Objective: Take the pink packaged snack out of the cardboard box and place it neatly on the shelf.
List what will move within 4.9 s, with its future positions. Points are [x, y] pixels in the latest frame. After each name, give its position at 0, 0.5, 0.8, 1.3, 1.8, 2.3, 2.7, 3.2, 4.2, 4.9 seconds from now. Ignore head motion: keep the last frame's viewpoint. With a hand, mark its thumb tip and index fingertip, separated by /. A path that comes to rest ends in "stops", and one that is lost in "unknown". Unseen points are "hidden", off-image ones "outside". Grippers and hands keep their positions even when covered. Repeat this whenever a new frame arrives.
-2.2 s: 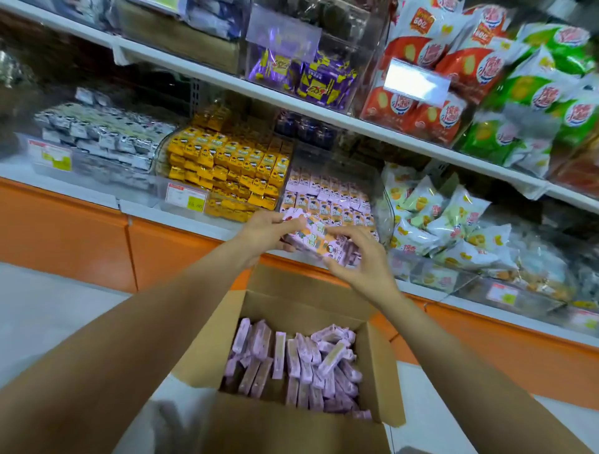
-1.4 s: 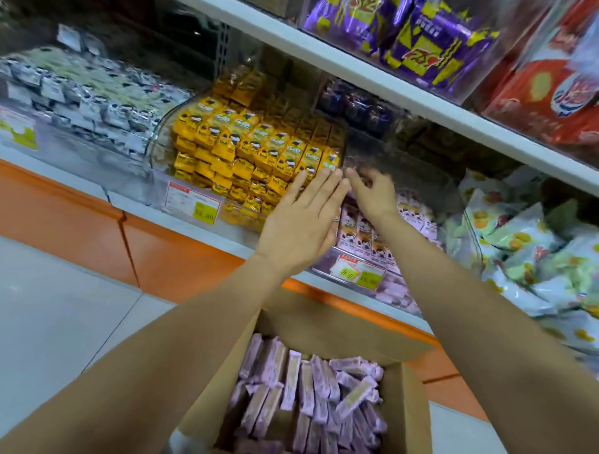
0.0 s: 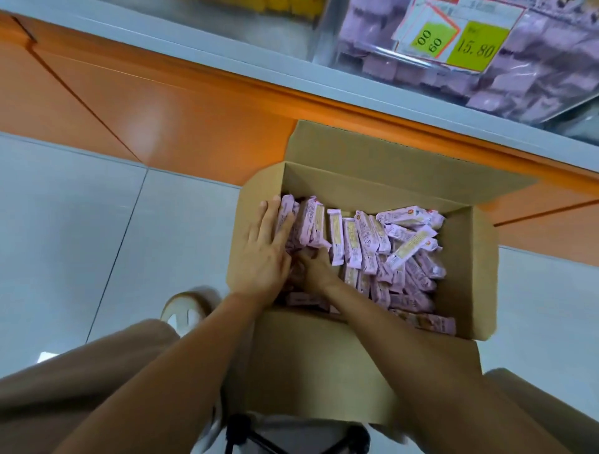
bunch of pink snack packets: hidden [341, 250] [368, 243] [383, 241] [495, 156] outside outside outside stops
left hand: [282, 248]/[289, 211] [287, 250]/[292, 225] [350, 237]/[360, 246] [390, 249]/[377, 233] [490, 141]/[453, 150] outside outside [322, 172]/[326, 134] [285, 238]/[287, 200] [345, 261]/[336, 228]
right hand: [283, 276]/[291, 258] [333, 261]/[339, 250] [379, 255]/[383, 243] [399, 255]/[403, 242] [469, 211]/[517, 133] outside outside [425, 132]/[409, 133] [301, 237]/[316, 211] [345, 217]/[355, 221]

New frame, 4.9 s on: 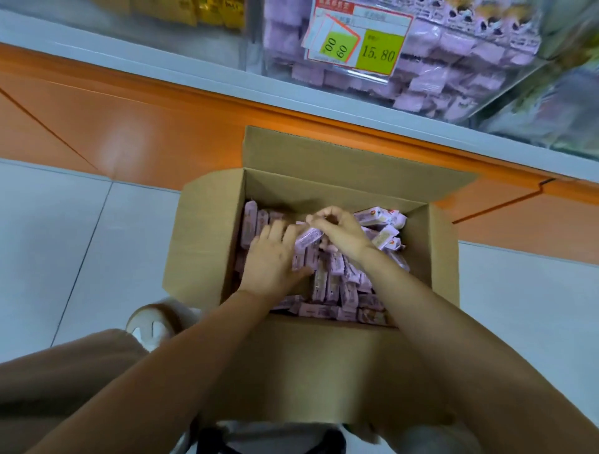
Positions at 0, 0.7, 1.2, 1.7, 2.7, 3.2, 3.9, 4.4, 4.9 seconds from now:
bunch of pink snack packets: [307, 240] [294, 243] [282, 243] [315, 226] outside outside outside stops
left hand: [307, 262]/[298, 231] [297, 246]/[291, 241] [287, 243]/[283, 238] [308, 231]/[304, 222] outside [355, 15]/outside [264, 170]/[267, 128] [254, 248]/[253, 215] [256, 252]/[256, 221]
right hand: [307, 220]/[316, 223] [321, 248]/[331, 234] [328, 237]/[330, 230] [329, 240]/[324, 234] outside outside [336, 96]/[326, 112] [293, 238]/[297, 221] [295, 242]/[302, 224]

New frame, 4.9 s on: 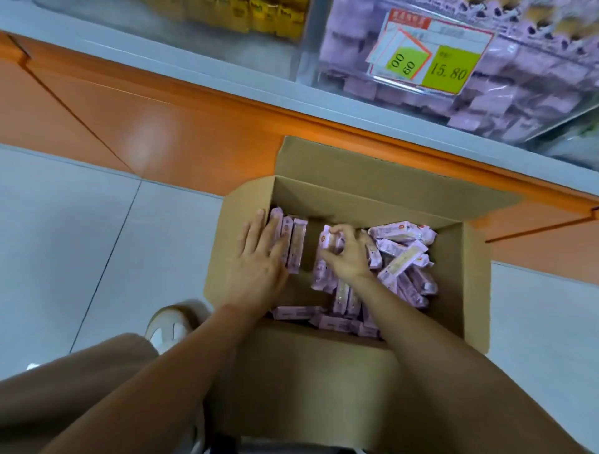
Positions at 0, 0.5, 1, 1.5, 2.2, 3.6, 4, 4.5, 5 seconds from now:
bunch of pink snack packets: [328, 256] [348, 253] [364, 262] [388, 282] [384, 286] [406, 330] [416, 326] [442, 321] [570, 270]
left hand: [282, 262]/[283, 230] [350, 267]/[339, 260] [357, 272]/[354, 262] [374, 294]/[375, 279] [382, 312]/[359, 296] [389, 349]/[376, 318] [399, 353]/[387, 309] [455, 343]/[434, 300] [582, 279]/[559, 262]
right hand: [320, 252]/[328, 235] [358, 248]/[355, 233] [367, 252]/[373, 246] [397, 267]/[405, 257] [457, 267]/[477, 249] [441, 350]/[426, 315] [450, 319]/[457, 271] [471, 288]/[502, 246] [511, 326]/[598, 215]

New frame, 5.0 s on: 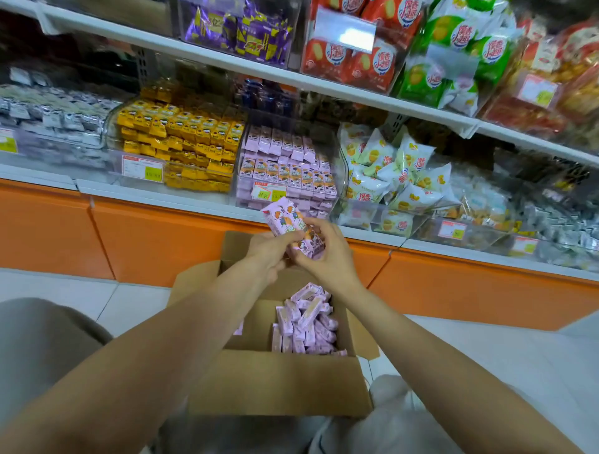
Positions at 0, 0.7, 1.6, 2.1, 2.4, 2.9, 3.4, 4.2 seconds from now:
bunch of pink snack packets: [294, 227] [321, 144] [315, 145] [319, 137] [319, 143] [317, 149] [316, 148] [321, 152]
left hand: [307, 235]/[301, 232] [265, 183]/[266, 166] [265, 183]/[266, 166] [265, 184]/[265, 167] [266, 184]/[265, 168] [265, 184]/[265, 167] [265, 186]/[263, 170] [232, 273]/[235, 259]
right hand: [291, 249]/[304, 219] [318, 144]/[336, 153] [317, 148]/[326, 147] [323, 144]/[329, 139] [321, 146]/[326, 139] [314, 154]/[320, 151] [314, 154]/[320, 151] [280, 230]/[274, 228]

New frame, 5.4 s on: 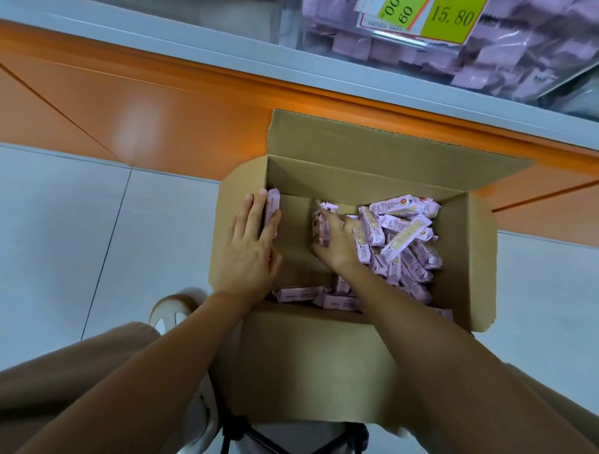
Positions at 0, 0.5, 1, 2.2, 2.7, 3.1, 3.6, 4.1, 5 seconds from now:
bunch of pink snack packets: [323, 225] [326, 216] [344, 216] [326, 239] [320, 241] [313, 243] [320, 237] [353, 139] outside
bunch of pink snack packets: hidden hidden hidden [362, 234] [355, 242] [353, 245] [385, 236] [504, 157] outside
left hand: [269, 248]/[275, 209] [329, 223]/[332, 240] [365, 249]/[353, 247] [344, 256]/[331, 245] [335, 254]/[327, 243] [329, 256]/[320, 245] [339, 254]/[325, 244] [409, 180]/[387, 154] outside
right hand: [315, 245]/[322, 211] [324, 249]/[331, 205] [379, 262]/[370, 232] [358, 251]/[380, 221] [346, 250]/[373, 220] [352, 264]/[363, 232] [383, 249]/[389, 233] [516, 187]/[549, 129] outside

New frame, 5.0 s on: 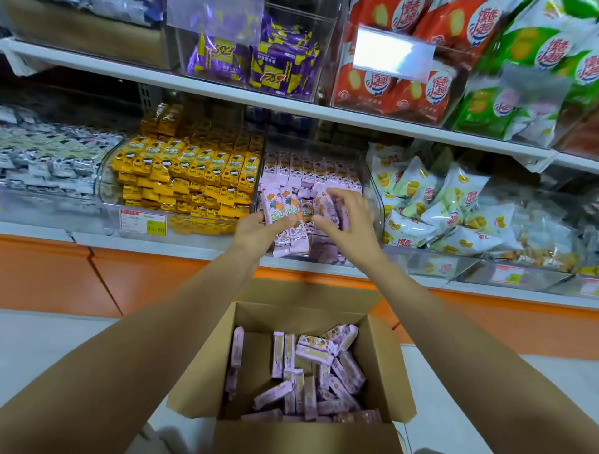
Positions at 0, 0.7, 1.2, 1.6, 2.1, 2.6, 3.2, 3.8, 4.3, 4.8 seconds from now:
bunch of pink snack packets: [285, 220] [275, 203] [277, 199] [275, 198] [275, 198] [275, 198] [275, 198] [275, 198] hidden hidden
bunch of pink snack packets: [330, 211] [346, 213] [330, 212] [322, 199] [334, 209] [317, 209] [307, 208] [306, 205] hidden hidden
bunch of pink snack packets: [284, 355] [284, 355] [284, 355] [284, 355] [284, 355] [284, 355] [284, 355] [284, 355] [282, 347] [287, 331]
left hand: [296, 217]/[289, 218] [255, 213]/[254, 194] [288, 228]/[293, 203] [285, 229]/[284, 197] [298, 231]/[302, 209] [293, 233]/[297, 209] [293, 234]/[296, 208] [253, 339]/[255, 320] [242, 359]/[245, 331] [254, 349]/[257, 340]
right hand: [313, 217]/[325, 192] [281, 210]/[295, 196] [317, 224]/[329, 204] [320, 200]/[328, 198] [330, 217]/[340, 201] [309, 213]/[324, 207] [314, 215]/[318, 216] [304, 342]/[302, 327] [267, 365]/[280, 337] [284, 348]/[287, 323]

